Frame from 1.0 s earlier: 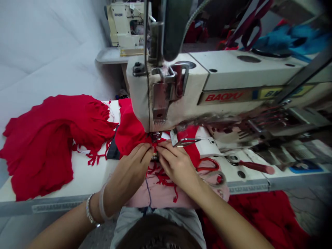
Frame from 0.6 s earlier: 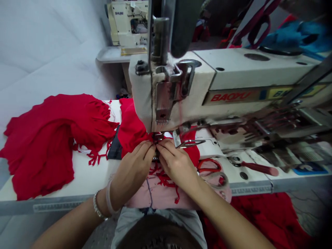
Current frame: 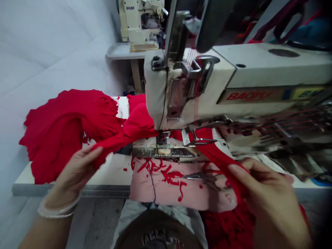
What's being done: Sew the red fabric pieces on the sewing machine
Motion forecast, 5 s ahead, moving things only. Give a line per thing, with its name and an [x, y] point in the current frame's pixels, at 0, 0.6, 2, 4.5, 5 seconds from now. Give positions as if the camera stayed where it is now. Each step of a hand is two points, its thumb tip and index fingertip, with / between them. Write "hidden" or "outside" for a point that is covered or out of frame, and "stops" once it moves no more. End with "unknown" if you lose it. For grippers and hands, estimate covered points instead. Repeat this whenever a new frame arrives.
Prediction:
red fabric piece: [139, 124] [139, 125] [141, 125] hidden [133, 99]
red fabric piece: hidden hidden hidden [142, 115] [141, 129]
left hand: [104, 144]/[102, 144] [155, 153]/[161, 146] [154, 156]/[162, 144] [132, 108]/[134, 101] [147, 148]/[142, 142]
right hand: [226, 160]/[235, 171] [177, 161]/[171, 151] [168, 153]/[164, 143] [214, 115]/[205, 121] [185, 156]/[194, 149]

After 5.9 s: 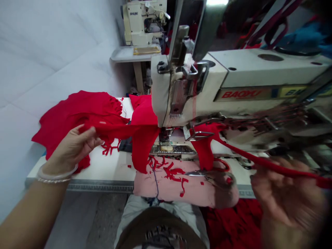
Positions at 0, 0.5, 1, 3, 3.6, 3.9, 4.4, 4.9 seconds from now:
left hand: [102, 127]/[105, 123] [157, 151]/[165, 144] [158, 153]/[164, 144] [119, 142]/[117, 136] [156, 149]/[161, 142] [157, 154]/[163, 145] [157, 155]/[164, 144] [158, 152]/[164, 144]
right hand: [276, 165]/[263, 157] [177, 154]/[172, 146] [170, 155]/[167, 145] [218, 152]/[224, 147] [177, 156]/[170, 148] [171, 154]/[166, 145] [170, 154]/[166, 145] [170, 148]/[166, 140]

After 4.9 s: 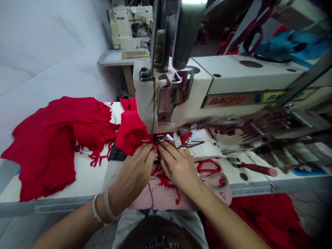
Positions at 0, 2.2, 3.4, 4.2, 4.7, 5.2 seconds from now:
red fabric piece: hidden [134, 123] [132, 133] [135, 130] stops
left hand: [149, 160]/[156, 150] [126, 136]/[120, 136] [80, 104]/[100, 99] [150, 162]/[155, 151] [148, 161]/[156, 150] [147, 160]/[155, 149]
right hand: [162, 155]/[158, 146] [208, 144]/[201, 149] unknown

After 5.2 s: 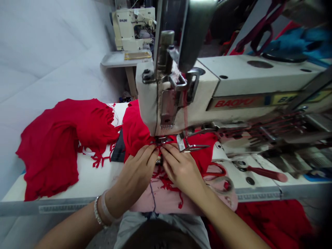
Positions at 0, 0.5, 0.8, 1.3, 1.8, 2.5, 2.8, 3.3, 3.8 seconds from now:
red fabric piece: [136, 131] [137, 130] [137, 127] [134, 124] [136, 134] [136, 134] [136, 134] [136, 133] [135, 131]
left hand: [149, 162]/[158, 151] [151, 158]/[159, 150] [145, 153]/[147, 146] [90, 135]/[92, 135] [154, 159]/[158, 152] [153, 167]/[160, 153] [152, 165]/[159, 152] [151, 163]/[157, 151] [152, 159]/[159, 150]
right hand: [166, 158]/[160, 149] [164, 156]/[158, 148] [191, 159]/[190, 153] [188, 162]/[188, 159] [171, 165]/[164, 155] [165, 164]/[161, 155] [167, 165]/[162, 154] [165, 157]/[160, 148] [164, 156]/[158, 149]

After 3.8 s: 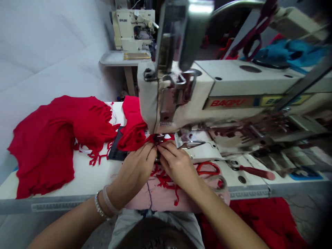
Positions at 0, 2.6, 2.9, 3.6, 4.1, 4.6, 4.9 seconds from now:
red fabric piece: hidden [139, 125] [132, 134] stops
left hand: [150, 157]/[156, 149] [138, 135]/[137, 132] [127, 173]/[120, 176] [71, 134]/[75, 129] [150, 154]/[156, 151] [149, 161]/[155, 149] [148, 162]/[154, 150]
right hand: [162, 154]/[156, 147] [194, 136]/[190, 138] [191, 164]/[193, 160] [213, 162]/[209, 159] [175, 162]/[166, 154] [166, 162]/[160, 150] [167, 163]/[159, 151]

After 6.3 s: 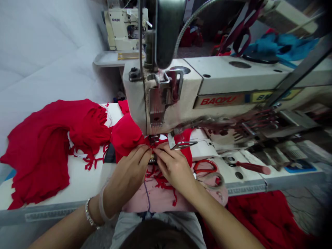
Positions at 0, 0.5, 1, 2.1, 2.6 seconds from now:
red fabric piece: [128, 135] [127, 128] [123, 127] [126, 128] [127, 127]
left hand: [143, 162]/[151, 151] [137, 151]/[130, 141] [59, 135]/[61, 136] [147, 164]/[153, 151] [145, 163]/[151, 151]
right hand: [158, 156]/[150, 149] [166, 162]/[158, 153] [212, 153]/[219, 153] [159, 163]/[155, 152] [158, 159]/[153, 148]

